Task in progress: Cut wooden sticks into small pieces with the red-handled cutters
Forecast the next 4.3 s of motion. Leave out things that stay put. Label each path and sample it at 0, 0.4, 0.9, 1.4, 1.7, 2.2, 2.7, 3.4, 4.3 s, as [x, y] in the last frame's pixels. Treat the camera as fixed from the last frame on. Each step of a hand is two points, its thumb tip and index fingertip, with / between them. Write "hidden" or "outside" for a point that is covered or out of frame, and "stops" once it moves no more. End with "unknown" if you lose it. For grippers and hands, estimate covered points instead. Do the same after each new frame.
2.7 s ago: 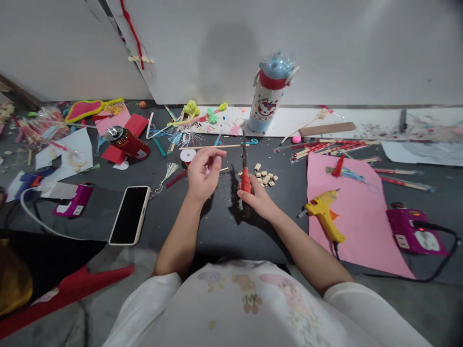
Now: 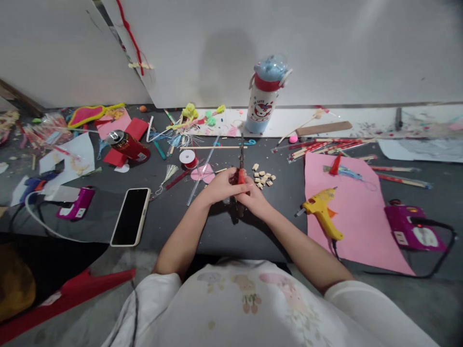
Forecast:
red-handled cutters: [241, 174] [239, 174] [239, 173] [238, 177] [233, 183] [231, 187] [230, 189] [241, 176] [237, 175]
thin wooden stick: [213, 147] [211, 148] [209, 148] [207, 150] [197, 163] [196, 171] [196, 170] [212, 148] [206, 151]
left hand: [251, 187]/[247, 177] [251, 187]/[247, 175] [250, 186]/[247, 176] [224, 163]/[223, 158] [218, 162]/[220, 156] [212, 165]/[218, 164] [211, 166]/[215, 170] [243, 176]/[236, 169] [250, 188]/[245, 178]
right hand: [232, 192]/[231, 179] [232, 193]/[231, 177] [232, 193]/[230, 177] [231, 194]/[235, 184] [228, 202]/[231, 183] [228, 210]/[230, 185] [227, 212]/[230, 191] [233, 191]/[237, 181] [230, 195]/[232, 169]

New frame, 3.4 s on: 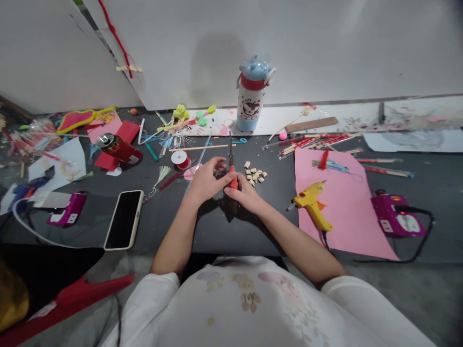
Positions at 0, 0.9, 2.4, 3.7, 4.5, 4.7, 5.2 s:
red-handled cutters: [232, 173] [228, 173] [224, 184] [232, 171] [227, 180] stops
thin wooden stick: [203, 147] [197, 151] [191, 168] [203, 146] [190, 161] stops
left hand: [233, 174]/[227, 167] [241, 185]/[235, 176] [205, 162]/[211, 160] [241, 181]/[237, 175] [212, 159]/[212, 154] [211, 155]/[212, 155] [210, 155]/[212, 156]
right hand: [224, 189]/[229, 180] [222, 193]/[223, 168] [221, 206]/[224, 182] unknown

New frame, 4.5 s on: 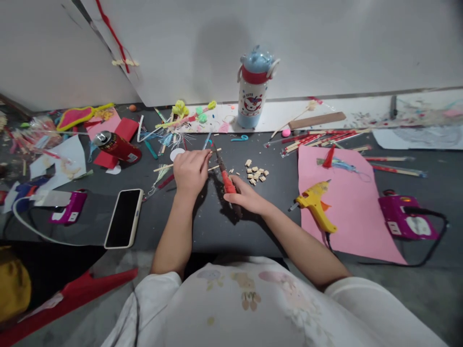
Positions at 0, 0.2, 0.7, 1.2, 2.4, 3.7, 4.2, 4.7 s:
red-handled cutters: [226, 179] [228, 178] [229, 180] [225, 182] [230, 173] [238, 167] [236, 169] [231, 172]
thin wooden stick: [188, 160] [191, 160] [192, 160] [191, 162] [199, 153] [207, 142] [206, 143] [200, 147]
left hand: [211, 157]/[211, 152] [210, 154]/[211, 154] [209, 153]/[212, 154] [208, 156]/[210, 155] [166, 143]/[183, 153] unknown
right hand: [222, 196]/[225, 187] [225, 195]/[224, 185] [227, 197]/[225, 186] [221, 201]/[224, 187] [224, 190]/[232, 182] [229, 180]/[234, 182] [228, 181]/[233, 182] [224, 186]/[232, 180]

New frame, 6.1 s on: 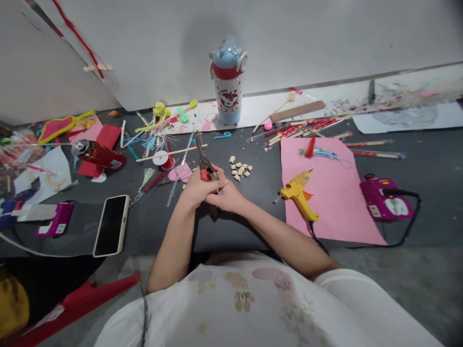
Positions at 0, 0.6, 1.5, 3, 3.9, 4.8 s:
red-handled cutters: [205, 168] [205, 177] [200, 188] [205, 171] [205, 171] [202, 186]
thin wooden stick: [173, 153] [168, 160] [157, 179] [170, 154] [169, 155] [154, 180]
left hand: [227, 182]/[219, 169] [178, 170]/[180, 164] [171, 172]/[173, 165] [217, 182]/[217, 171] [216, 182]/[213, 168] [165, 178]/[173, 165]
right hand: [203, 197]/[206, 167] [200, 197]/[209, 184] [203, 212]/[203, 188] [203, 194]/[205, 178] [202, 194]/[205, 178] [203, 211]/[202, 188]

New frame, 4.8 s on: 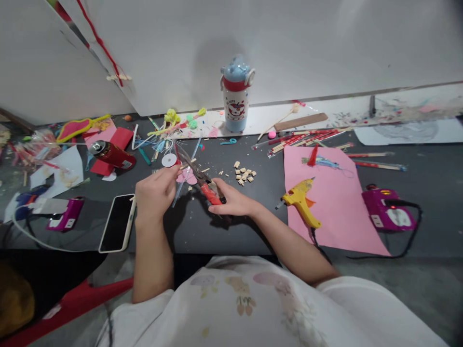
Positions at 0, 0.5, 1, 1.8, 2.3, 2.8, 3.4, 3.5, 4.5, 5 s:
red-handled cutters: [208, 188] [207, 191] [207, 192] [211, 180] [209, 176] [210, 176] [208, 178] [208, 178] [211, 182] [205, 192]
thin wooden stick: [163, 179] [165, 181] [164, 183] [174, 160] [176, 161] [178, 159] [175, 163] [175, 163] [173, 165] [161, 185]
left hand: [174, 178]/[182, 167] [173, 179]/[180, 173] [174, 177]/[180, 176] [190, 168]/[188, 162] [223, 179]/[221, 176] [227, 186]/[222, 177] [230, 191]/[222, 180] [230, 190]/[221, 180] [185, 175]/[183, 166] [180, 180]/[184, 171]
right hand: [208, 211]/[208, 189] [211, 217]/[206, 189] [211, 217]/[205, 186] [207, 195]/[212, 190] [206, 201]/[208, 174] [206, 205]/[207, 174] [207, 205]/[208, 174] [208, 205]/[208, 174] [206, 203]/[215, 189] [208, 217]/[207, 196]

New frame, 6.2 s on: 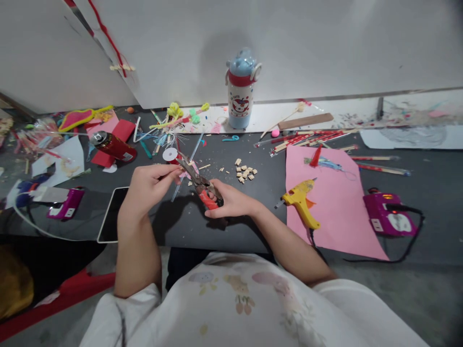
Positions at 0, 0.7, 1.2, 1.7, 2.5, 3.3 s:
red-handled cutters: [205, 191] [214, 178] [213, 172] [211, 171] [214, 173] [215, 178]
thin wooden stick: [163, 179] [180, 153] [182, 151] [178, 153] [180, 151] [180, 158]
left hand: [179, 172]/[183, 174] [208, 173]/[202, 163] [227, 179]/[223, 172] [224, 183]/[222, 174] [192, 156]/[193, 148] [189, 160]/[193, 155]
right hand: [206, 216]/[205, 193] [206, 192]/[213, 188] [207, 190]/[206, 186] [207, 194]/[207, 185] [207, 188]/[216, 183] [212, 192]/[215, 186]

